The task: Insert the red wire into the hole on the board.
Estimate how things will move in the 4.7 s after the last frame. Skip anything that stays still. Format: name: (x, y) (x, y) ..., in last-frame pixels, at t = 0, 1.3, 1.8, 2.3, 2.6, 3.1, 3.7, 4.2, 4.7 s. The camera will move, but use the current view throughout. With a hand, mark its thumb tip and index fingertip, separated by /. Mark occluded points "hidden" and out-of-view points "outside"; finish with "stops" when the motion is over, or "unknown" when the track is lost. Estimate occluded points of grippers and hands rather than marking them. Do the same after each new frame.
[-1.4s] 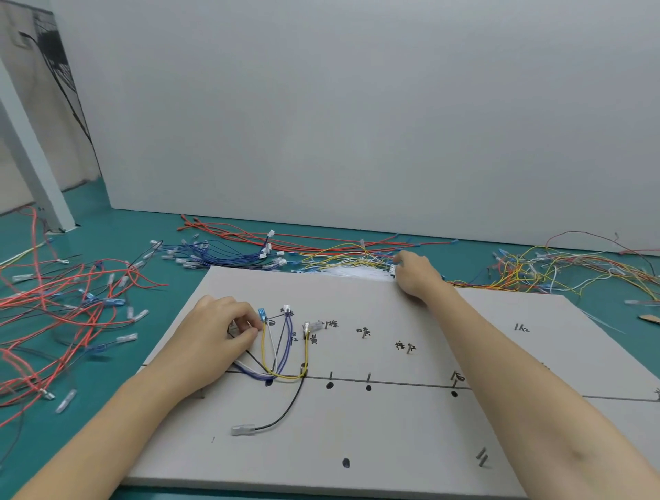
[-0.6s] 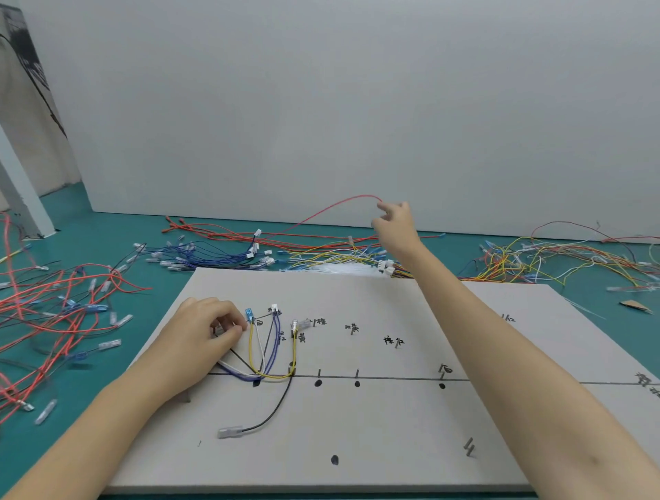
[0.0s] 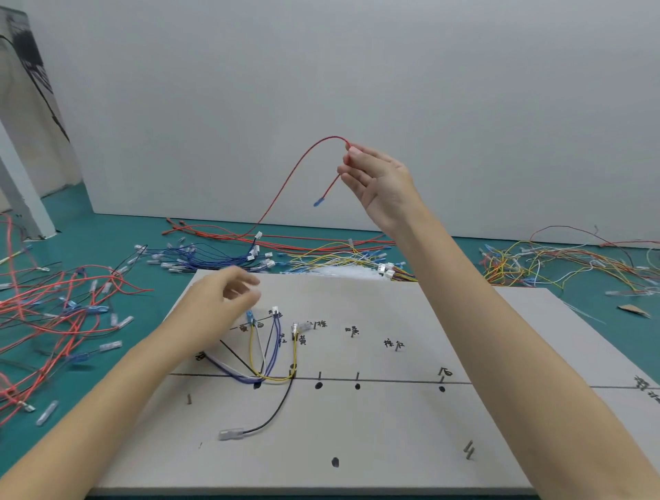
red wire with blue and red terminals: (284, 186) (376, 297) (382, 312) (388, 327) (392, 336) (355, 314) (347, 351) (348, 366) (353, 366)
left hand: (258, 289)/(262, 283) (363, 366)/(437, 364) unknown
right hand: (350, 153)/(346, 147) (330, 240)/(323, 222) unknown

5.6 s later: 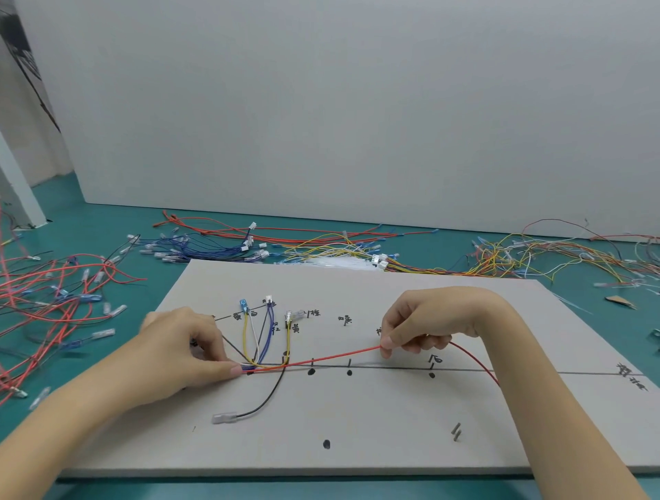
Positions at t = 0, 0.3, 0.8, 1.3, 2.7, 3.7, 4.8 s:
red wire with blue and red terminals: (351, 354) (357, 357) (362, 362) (365, 363) (369, 367) stops
yellow and black wire: (286, 361) (286, 361) (286, 361) (286, 361) (287, 363) (286, 360) (245, 304)
left hand: (247, 369)/(228, 368) (248, 366)/(240, 351) (248, 350)/(277, 359) (241, 352)/(274, 376) (312, 315)/(308, 319) (301, 304)/(302, 304) (316, 359)/(314, 366)
right hand: (382, 345)/(388, 357) (408, 354)/(421, 353) (430, 363)/(417, 367) (433, 368)/(438, 371) (446, 352)/(434, 349) (441, 354)/(439, 349) (432, 344)/(421, 347)

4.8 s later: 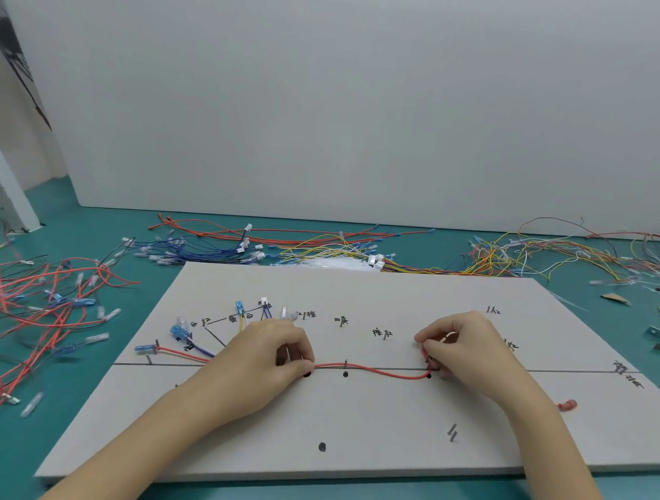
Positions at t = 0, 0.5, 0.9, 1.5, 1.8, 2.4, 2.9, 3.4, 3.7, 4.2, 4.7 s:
red wire with blue and red terminals: (366, 369) (366, 370) (363, 370) (312, 361) (313, 353) (315, 364) stops
white marked assembly board: (354, 370) (354, 370) (351, 371) (295, 359) stops
left hand: (312, 361)/(310, 368) (310, 358)/(308, 367) (304, 355)/(304, 367) (268, 355)/(268, 358) (268, 337)/(268, 347) (276, 357)/(278, 365) (283, 351)/(284, 355) (119, 327)/(109, 324) (108, 325)/(108, 313) (94, 335)/(101, 315) (270, 339)/(283, 336)
right hand: (429, 344)/(417, 348) (422, 348)/(408, 336) (428, 344)/(405, 335) (370, 337)/(354, 333) (386, 332)/(378, 345) (404, 336)/(394, 345) (404, 336)/(397, 342) (401, 335)/(394, 341) (400, 336)/(393, 341) (404, 343)/(399, 343) (414, 340)/(400, 342)

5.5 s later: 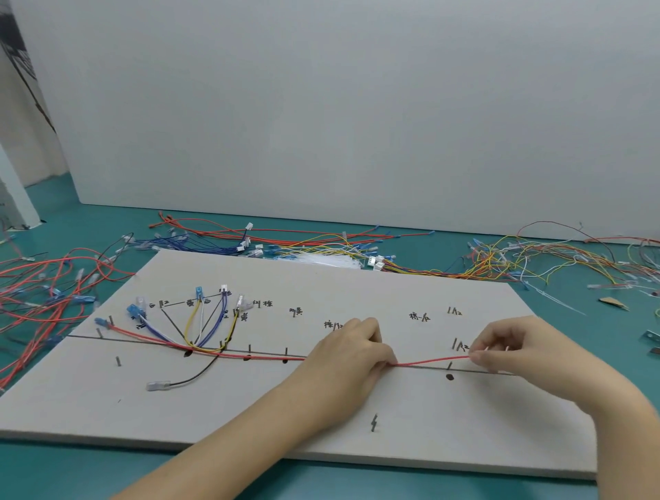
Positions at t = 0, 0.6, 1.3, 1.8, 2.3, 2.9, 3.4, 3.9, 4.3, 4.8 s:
red wire with blue and red terminals: (299, 359) (310, 357) (311, 361) (313, 361) (315, 360) (313, 359) (314, 360) (312, 361) (354, 372) (354, 372)
left hand: (386, 352)/(399, 353) (368, 363)/(420, 352) (422, 359)/(443, 361) (416, 361)/(446, 360) (419, 360)/(451, 363) (419, 358)/(447, 361) (421, 359)/(449, 361) (428, 362)/(436, 354) (290, 318)/(280, 320) (256, 315)/(215, 333)
right hand: (469, 359)/(472, 364) (512, 328)/(493, 330) (480, 295)/(472, 292) (482, 287)/(475, 281) (419, 296)/(418, 294) (439, 293)/(433, 290) (440, 292)/(440, 296) (441, 296)/(445, 302) (404, 283)/(418, 304) (331, 316)/(346, 333)

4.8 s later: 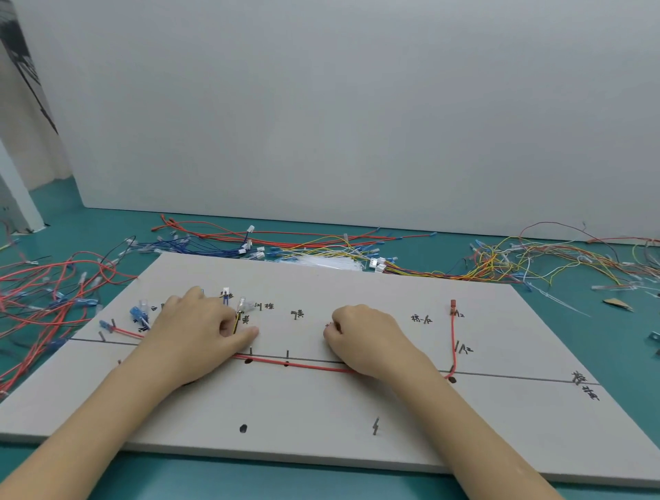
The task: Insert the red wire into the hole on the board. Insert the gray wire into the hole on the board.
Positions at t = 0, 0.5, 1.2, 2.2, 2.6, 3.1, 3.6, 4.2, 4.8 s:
white marked assembly board: (295, 359) (299, 357) (350, 368) stops
red, gray and black joined wire: hidden hidden hidden (206, 331) (294, 288) (276, 279) (205, 341) (191, 333) (384, 273)
left hand: (257, 318)/(216, 336) (252, 322)/(227, 346) (236, 269)/(237, 280) (304, 305)/(300, 311) (271, 295)/(257, 305) (196, 290)/(176, 310) (262, 235)/(273, 262) (293, 281)/(266, 212) (165, 310)/(162, 325)
right hand: (332, 318)/(348, 336) (337, 322)/(358, 329) (379, 328)/(402, 339) (307, 294)/(291, 320) (351, 250)/(340, 258) (438, 228)/(445, 233) (249, 320)/(239, 290) (257, 292)/(251, 290) (404, 224)/(395, 219)

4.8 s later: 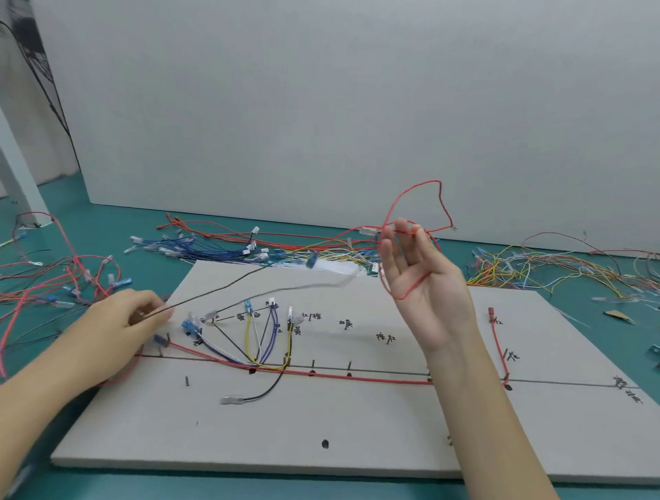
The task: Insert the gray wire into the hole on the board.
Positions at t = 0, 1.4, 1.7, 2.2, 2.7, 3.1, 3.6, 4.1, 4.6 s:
red, gray and black joined wire: (390, 278) (423, 273) (421, 270) (388, 275) (356, 300) (363, 341) (353, 338) (358, 317) (364, 301)
left hand: (171, 308)/(167, 323) (269, 395)/(284, 377) (282, 460)/(359, 378) (380, 329)/(402, 357) (260, 274)/(279, 273) (262, 291)/(261, 297) (257, 274)/(261, 284) (237, 265)/(250, 268) (243, 278)/(252, 286)
right hand: (411, 231)/(402, 226) (430, 250)/(439, 242) (438, 233)/(445, 225) (428, 237)/(424, 229) (438, 266)/(409, 309) (388, 426)/(395, 443) (314, 363)/(312, 390) (351, 345)/(330, 382) (367, 307)/(348, 370)

